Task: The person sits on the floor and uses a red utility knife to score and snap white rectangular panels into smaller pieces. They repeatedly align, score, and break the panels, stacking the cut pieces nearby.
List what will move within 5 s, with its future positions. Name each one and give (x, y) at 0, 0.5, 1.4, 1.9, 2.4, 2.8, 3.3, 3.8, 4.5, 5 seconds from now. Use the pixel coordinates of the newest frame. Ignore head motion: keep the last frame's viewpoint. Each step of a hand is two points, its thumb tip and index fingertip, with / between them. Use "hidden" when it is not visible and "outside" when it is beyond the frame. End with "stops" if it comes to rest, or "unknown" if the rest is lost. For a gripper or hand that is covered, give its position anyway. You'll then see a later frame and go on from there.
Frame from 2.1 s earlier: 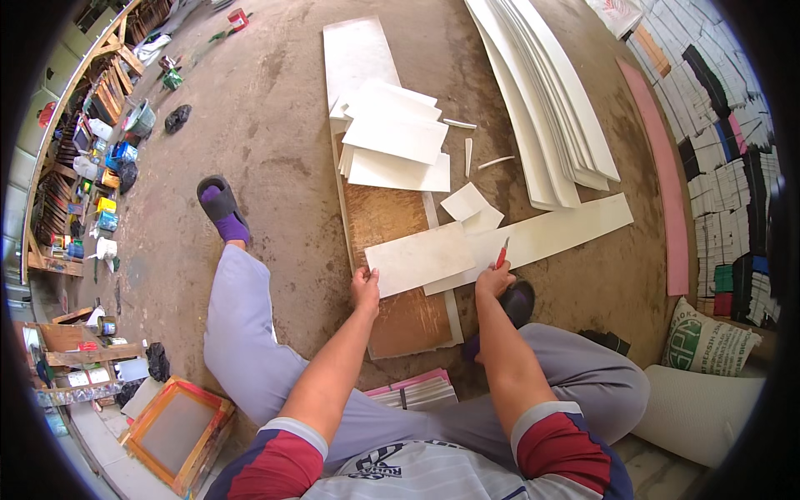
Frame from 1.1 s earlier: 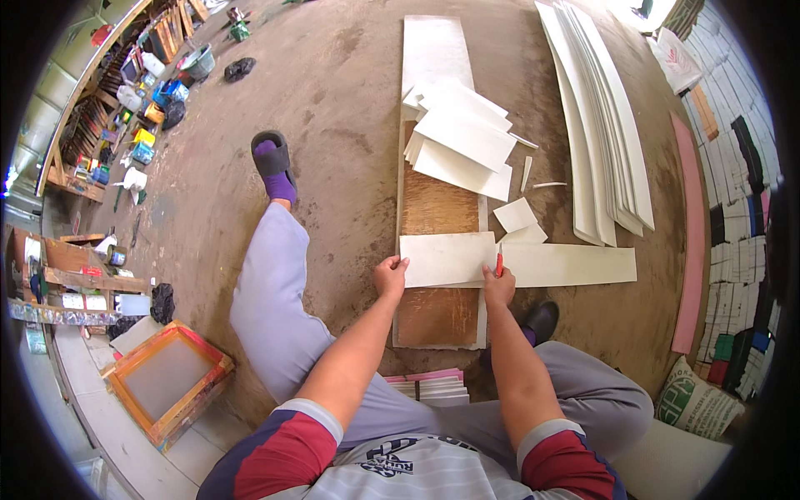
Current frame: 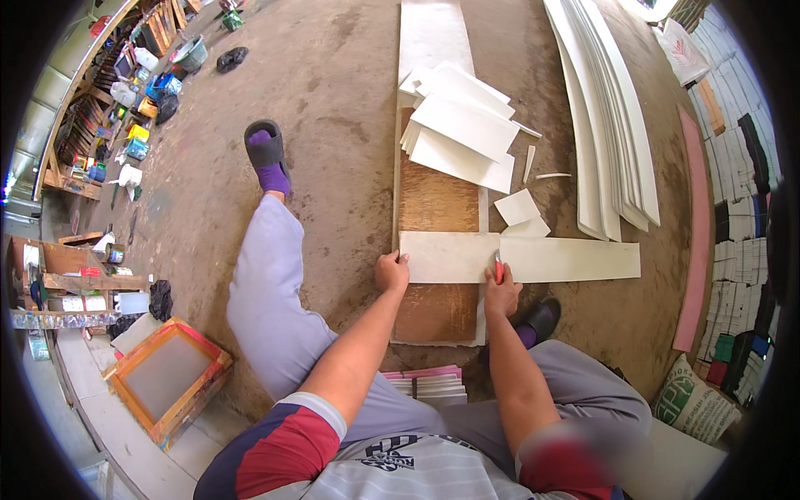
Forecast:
red utility knife: (499, 267) (500, 268) (500, 267) (465, 269) (465, 271) (481, 256) (472, 248) (472, 280) (481, 260) (472, 247)
white rectangular template panel: (450, 257) (449, 257) (448, 257) (416, 256) stops
long white panel strip: (525, 259) (526, 260) (525, 260) (503, 257) (509, 258) stops
left hand: (406, 255)/(397, 251) (406, 255)/(397, 251) (404, 254)/(396, 253) (371, 255)/(364, 250) (444, 277)/(452, 248) (444, 275)/(460, 241) (444, 272)/(460, 241) (447, 258)/(462, 241) (445, 263)/(461, 241) (442, 273)/(460, 242)
right hand: (488, 272)/(508, 265) (487, 275)/(503, 268) (485, 274)/(497, 271) (457, 275)/(469, 266) (455, 277)/(468, 268) (478, 268)/(489, 250) (472, 266)/(475, 243) (467, 304)/(476, 279) (481, 279)/(483, 257) (470, 266)/(474, 244)

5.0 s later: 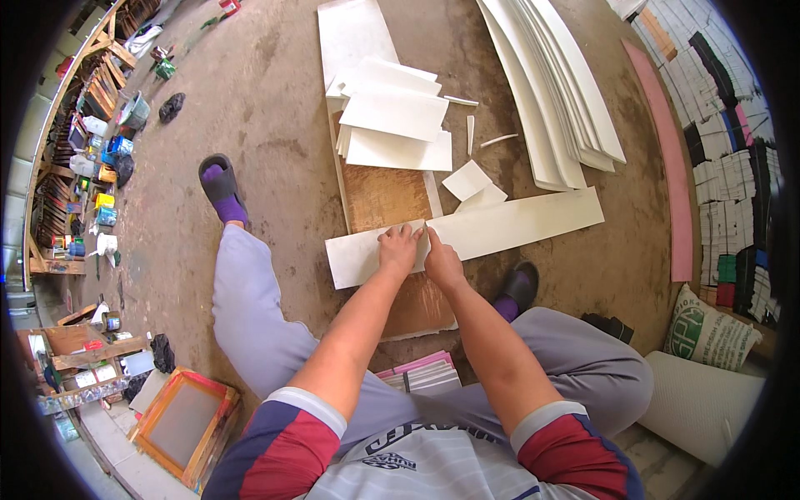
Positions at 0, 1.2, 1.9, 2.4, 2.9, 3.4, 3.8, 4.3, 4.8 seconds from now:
red utility knife: (430, 232) (431, 231) (439, 271) (447, 268) (428, 231) (436, 260) (443, 280) (430, 230) (442, 235)
right hand: (433, 252)/(432, 229) (434, 252)/(433, 227) (440, 290)/(439, 265) (454, 288)/(450, 265) (432, 252)/(430, 228) (437, 282)/(438, 257) (450, 297)/(446, 275) (437, 248)/(433, 227) (439, 245)/(446, 226)

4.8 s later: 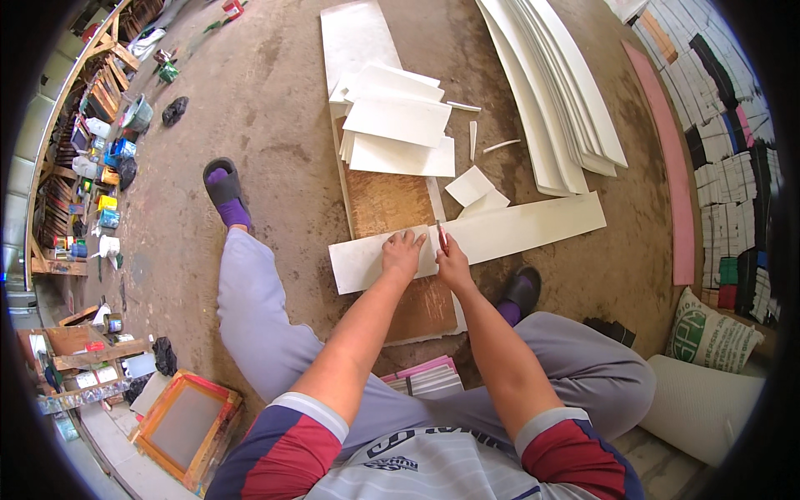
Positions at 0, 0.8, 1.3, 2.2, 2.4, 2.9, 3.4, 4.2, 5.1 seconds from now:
red utility knife: (442, 240) (441, 247) (432, 237) (445, 288) (458, 267) (427, 255) stops
long white panel strip: (474, 239) (474, 239) (474, 239) (474, 239) (474, 239) (471, 237) (472, 239) (521, 241) (521, 241)
left hand: (411, 258)/(423, 235) (409, 271)/(418, 235) (411, 271)/(420, 234) (413, 269)/(420, 233) (408, 266)/(401, 234) (348, 258)/(315, 252) (350, 260)/(319, 255) (354, 257)/(325, 253) (407, 275)/(405, 246)
right hand: (440, 250)/(446, 231) (446, 258)/(449, 246) (436, 256)/(434, 234) (449, 305)/(450, 283) (456, 283)/(465, 268) (425, 266)/(428, 260) (434, 259)/(435, 236) (439, 279)/(439, 251) (432, 275)/(436, 245)

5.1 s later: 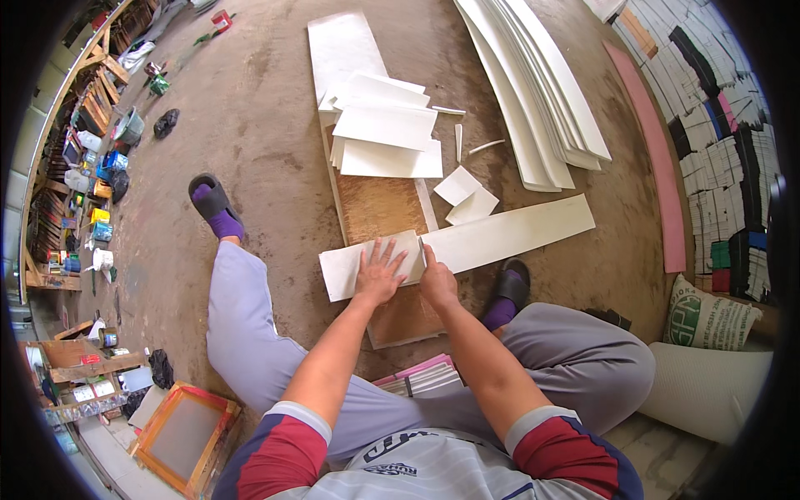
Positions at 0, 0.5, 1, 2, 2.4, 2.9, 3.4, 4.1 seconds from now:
red utility knife: (424, 252) (426, 258) (442, 260) (434, 193) (443, 156) (453, 210) (397, 245) (467, 227)
white rectangular template panel: (370, 265) (370, 265) (378, 262) (348, 245) (369, 246) (411, 244) (417, 246) (411, 245)
white rectangular panel piece: hidden hidden hidden (376, 196) (381, 142) (379, 108) stops
left hand: (401, 276)/(399, 248) (412, 278)/(410, 248) (368, 264)/(334, 252) (310, 270)/(316, 274) (327, 267)/(331, 273) (370, 257)/(364, 258) (375, 216)/(378, 224) (372, 257)/(365, 258)
right hand: (426, 275)/(429, 246) (426, 284)/(432, 259) (439, 272)/(444, 274) (422, 206)/(422, 208) (429, 160)/(430, 158) (456, 213)/(449, 212) (410, 249)/(402, 253) (457, 238)/(463, 241)

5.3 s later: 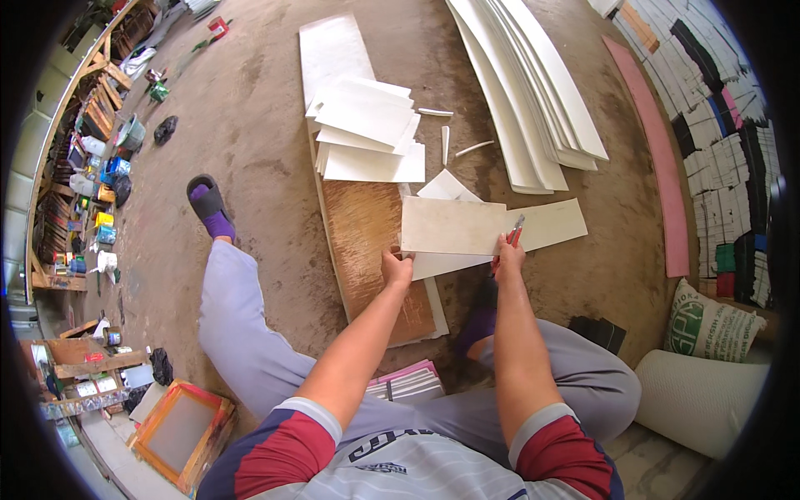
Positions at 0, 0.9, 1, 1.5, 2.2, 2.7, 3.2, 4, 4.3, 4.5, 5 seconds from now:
red utility knife: (512, 237) (446, 248) (447, 249) (440, 250) (417, 257) (416, 256) (417, 255) (408, 244) (415, 270) (419, 282) (429, 277)
white rectangular template panel: (454, 226) (389, 263) (390, 263) (386, 263) (364, 270) stops
long white panel strip: (519, 231) (448, 249) (449, 249) (448, 250) (432, 249) stops
left hand: (411, 251)/(399, 248) (341, 266)/(333, 261) (342, 266)/(334, 261) (341, 267)/(335, 263) (324, 274)/(317, 269) (327, 274)/(320, 260) (393, 278)/(400, 248) stops
right hand: (502, 232)/(503, 234) (435, 259)/(444, 255) (435, 259)/(444, 254) (431, 260)/(440, 252) (410, 267)/(418, 257) (409, 266)/(417, 261) (412, 266)/(418, 258) (412, 266)/(410, 240) (418, 289)/(417, 264) (423, 304)/(422, 279) (433, 299)/(433, 274)

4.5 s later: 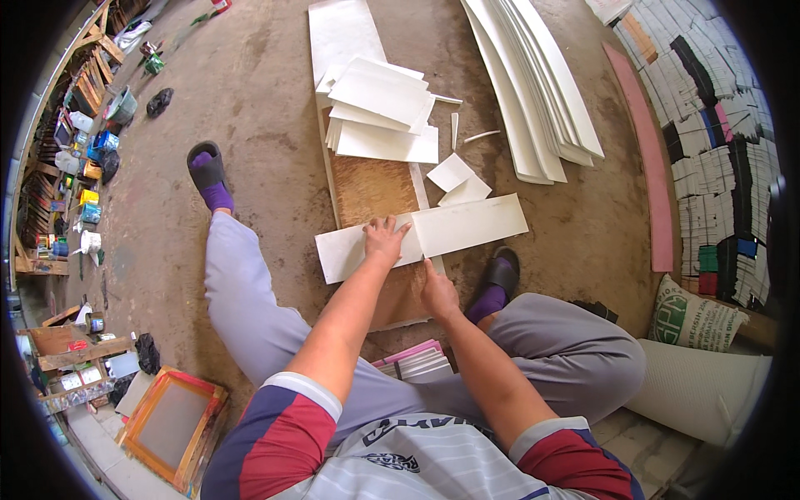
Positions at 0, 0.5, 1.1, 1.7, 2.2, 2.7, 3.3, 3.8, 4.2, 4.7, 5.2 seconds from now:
red utility knife: (426, 262) (437, 257) (414, 225) (424, 262) (433, 272) (417, 223) (414, 226) (425, 262) (433, 264) (417, 223) (419, 240)
right hand: (430, 284)/(428, 259) (440, 279)/(441, 254) (419, 247)/(419, 221) (425, 279)/(428, 262) (436, 291)/(433, 267) (423, 244)/(419, 218) (418, 244)/(417, 223) (426, 281)/(428, 259) (439, 284)/(435, 261) (422, 245)/(418, 219) (421, 258)/(422, 235)

